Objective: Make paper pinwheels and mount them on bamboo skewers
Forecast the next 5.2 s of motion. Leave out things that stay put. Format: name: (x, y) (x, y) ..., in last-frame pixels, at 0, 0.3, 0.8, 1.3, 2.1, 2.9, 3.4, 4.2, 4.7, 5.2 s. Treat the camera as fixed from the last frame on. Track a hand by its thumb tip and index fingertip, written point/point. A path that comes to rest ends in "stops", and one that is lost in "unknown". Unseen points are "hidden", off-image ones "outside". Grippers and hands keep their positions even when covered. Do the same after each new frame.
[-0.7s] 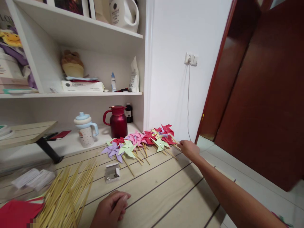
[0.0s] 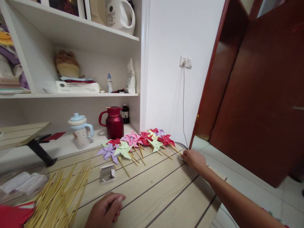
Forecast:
left hand: (124, 197)/(126, 203) (125, 198)/(127, 203) (125, 198)/(126, 203) (124, 197)/(127, 203) outside outside outside outside outside outside
right hand: (184, 156)/(185, 161) (183, 157)/(185, 162) (180, 155)/(184, 160) (175, 150)/(178, 157) (106, 216)/(103, 220) outside outside outside outside outside

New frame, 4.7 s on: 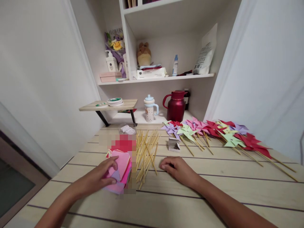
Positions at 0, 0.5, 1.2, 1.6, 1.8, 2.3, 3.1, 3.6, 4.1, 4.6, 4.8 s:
pink paper square with diagonal slits: (119, 165) (119, 164) (143, 142) (187, 148) (189, 146) (193, 155) (178, 146) (185, 157) (184, 156) (171, 143) (168, 142)
left hand: (113, 178)/(118, 173) (115, 167)/(118, 165) (136, 141)/(139, 139) (196, 162)/(203, 159) (188, 154)/(189, 144) (171, 142)/(180, 142) (177, 146)/(181, 147) (178, 147)/(188, 151) (181, 149)/(187, 150) (169, 140)/(171, 134) (165, 140)/(168, 135)
right hand: (162, 166)/(162, 173) (163, 167)/(162, 173) (178, 144)/(168, 159) (196, 144)/(190, 135) (203, 141)/(198, 131) (200, 146)/(195, 133) (193, 146)/(189, 136) (191, 151)/(188, 139) (193, 145)/(189, 139) (197, 142)/(196, 133) (191, 148)/(188, 139)

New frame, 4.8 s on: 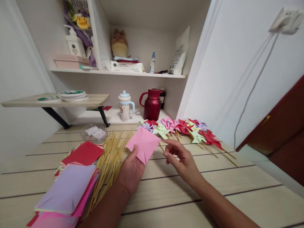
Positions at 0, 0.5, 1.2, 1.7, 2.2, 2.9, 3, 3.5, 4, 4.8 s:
pink paper square with diagonal slits: (143, 144) (150, 147) (152, 146) (125, 140) (125, 140) (127, 143) stops
left hand: (138, 144)/(142, 137) (143, 147)/(150, 140) (151, 150)/(157, 151) (149, 150)/(157, 159) (144, 152)/(149, 167) (136, 146)/(143, 160) (136, 146)/(143, 160) (138, 147)/(143, 160) (140, 147)/(145, 161) (140, 147)/(145, 161)
right hand: (166, 152)/(163, 141) (160, 160)/(152, 156) (157, 158)/(157, 161) (164, 154)/(163, 156) (133, 130)/(133, 130) (122, 135)/(123, 133) unknown

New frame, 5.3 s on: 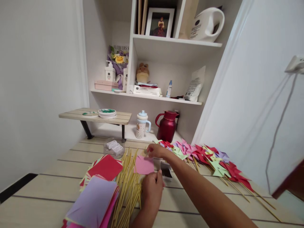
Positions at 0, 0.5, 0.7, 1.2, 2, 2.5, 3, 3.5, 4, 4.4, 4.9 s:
pink paper square with diagonal slits: (144, 165) (143, 167) (141, 160) (176, 163) (192, 171) (190, 171) (197, 205) (194, 206) (189, 196) (167, 170) (170, 172)
left hand: (160, 169)/(164, 186) (161, 170)/(165, 187) (161, 170)/(165, 187) (150, 162)/(154, 174) (158, 167)/(166, 171) (157, 167)/(166, 172) (176, 176)/(194, 184) (189, 197)/(196, 200) (185, 191)/(189, 186) (165, 170)/(161, 158) (165, 170)/(163, 158)
right hand: (147, 154)/(147, 152) (144, 158)/(144, 157) (143, 151)/(143, 151) (183, 157)/(185, 156) (201, 167)/(200, 167) (199, 167)/(197, 167) (199, 189)/(195, 184) (194, 190)/(192, 186) (195, 168)/(185, 169) (191, 180)/(187, 160) (184, 188)/(175, 182)

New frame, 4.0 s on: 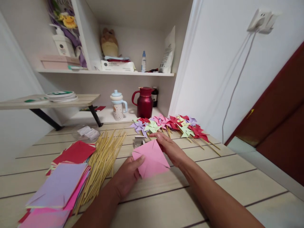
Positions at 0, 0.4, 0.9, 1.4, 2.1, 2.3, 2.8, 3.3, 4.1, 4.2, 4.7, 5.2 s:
pink paper square with diagonal slits: (151, 159) (133, 143) (135, 143) (137, 144) (138, 146) (139, 144) (137, 147) (137, 146) (141, 149) (143, 150) (140, 154) (145, 155)
left hand: (147, 156)/(153, 151) (129, 143)/(129, 134) (128, 143)/(131, 134) (134, 144)/(137, 134) (136, 145)/(140, 135) (138, 147)/(141, 135) (139, 148)/(138, 136) (139, 148)/(141, 139) (142, 152)/(143, 154) (144, 153)/(145, 155) (140, 155)/(145, 151) (143, 155)/(147, 149)
right hand: (157, 135)/(151, 138) (152, 146)/(150, 130) (147, 154)/(137, 151) (145, 151)/(144, 152) (146, 148)/(146, 151) (146, 147)/(147, 153) (143, 150)/(146, 156) (144, 150)/(145, 155) (148, 149)/(153, 128) (146, 154)/(148, 132) (147, 153)/(144, 144) (151, 151)/(148, 154)

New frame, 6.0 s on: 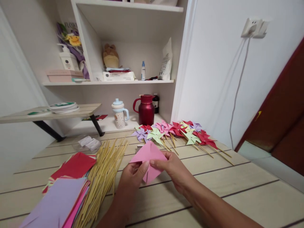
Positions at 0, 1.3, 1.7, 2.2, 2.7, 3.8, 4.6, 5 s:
pink paper square with diagonal slits: (149, 160) (144, 164) (130, 157) (137, 159) (137, 156) (135, 156) (137, 158) (139, 159)
left hand: (149, 160)/(150, 158) (145, 163)/(145, 171) (131, 155)/(135, 156) (136, 157)/(141, 159) (138, 158)/(142, 164) (138, 158)/(140, 162) (142, 160)/(142, 164) (142, 161)/(142, 169)
right hand: (150, 162)/(150, 160) (150, 156)/(151, 162) (151, 163)/(151, 141) (146, 171)/(140, 167) (147, 166)/(148, 165) (146, 165)/(146, 162) (145, 164)/(149, 170) (144, 165)/(151, 171)

